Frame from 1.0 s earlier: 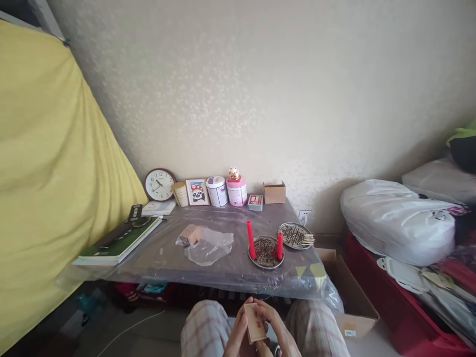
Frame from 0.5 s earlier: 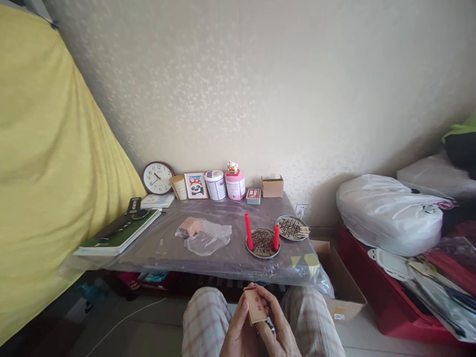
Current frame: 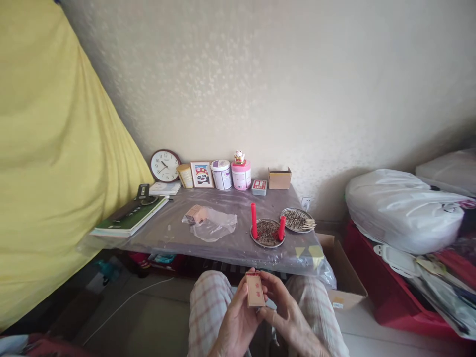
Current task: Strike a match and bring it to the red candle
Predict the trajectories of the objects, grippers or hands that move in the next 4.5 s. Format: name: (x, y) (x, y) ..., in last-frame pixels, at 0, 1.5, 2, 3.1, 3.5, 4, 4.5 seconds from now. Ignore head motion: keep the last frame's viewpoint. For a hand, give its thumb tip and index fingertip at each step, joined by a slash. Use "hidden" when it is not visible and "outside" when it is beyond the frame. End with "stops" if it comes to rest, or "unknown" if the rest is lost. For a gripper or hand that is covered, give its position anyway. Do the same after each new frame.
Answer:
small tan matchbox: (255, 290) (261, 314) (261, 313) (263, 317) stops
left hand: (247, 283)/(254, 273) (253, 298)/(267, 296) (253, 295)/(267, 300) (256, 302)/(266, 301) (253, 302)/(268, 304) (254, 303)/(271, 312) (253, 303)/(268, 309)
right hand: (262, 304)/(259, 274) (266, 288)/(269, 301) (266, 288)/(268, 300) (271, 297)/(262, 302) (271, 299)/(265, 307) (270, 299)/(268, 310) (270, 300)/(270, 312)

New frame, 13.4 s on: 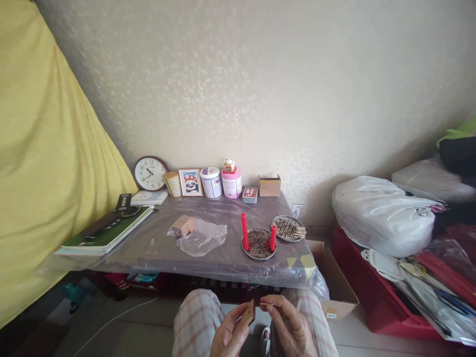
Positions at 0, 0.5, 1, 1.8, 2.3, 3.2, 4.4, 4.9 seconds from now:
small tan matchbox: (248, 313) (249, 311) (247, 300) (247, 295) (247, 294) (247, 291) (247, 291) (241, 295)
wooden matchstick: (263, 304) (260, 306) (260, 294) (272, 274) (267, 279) (273, 268) stops
left hand: (244, 321)/(248, 304) (245, 318)/(250, 304) (241, 308)/(246, 298) (244, 299)/(247, 292) (243, 297)/(245, 292) (243, 295)/(245, 291) (244, 295)/(248, 288) (237, 300)/(241, 295)
right hand: (270, 310)/(265, 302) (266, 314)/(260, 305) (269, 299)/(263, 299) (276, 276)/(272, 278) (274, 283)/(270, 281) (280, 272)/(276, 273) (278, 273)/(274, 273) unknown

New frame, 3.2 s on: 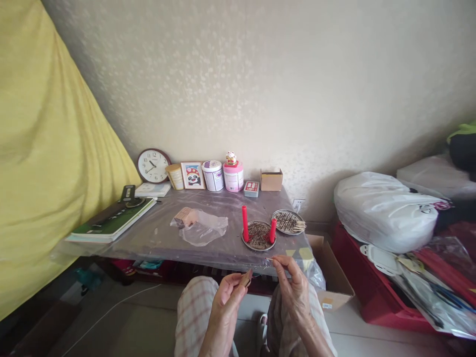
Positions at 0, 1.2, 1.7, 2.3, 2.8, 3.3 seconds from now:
small tan matchbox: (246, 279) (246, 278) (241, 283) (238, 284) (233, 289) (223, 294)
wooden matchstick: (271, 259) (269, 259) (272, 257) (275, 255) (282, 248) (287, 232)
left hand: (242, 282)/(244, 278) (243, 282)/(247, 276) (236, 286)/(240, 282) (233, 290)/(237, 285) (224, 294)/(227, 287) (211, 299)/(218, 288)

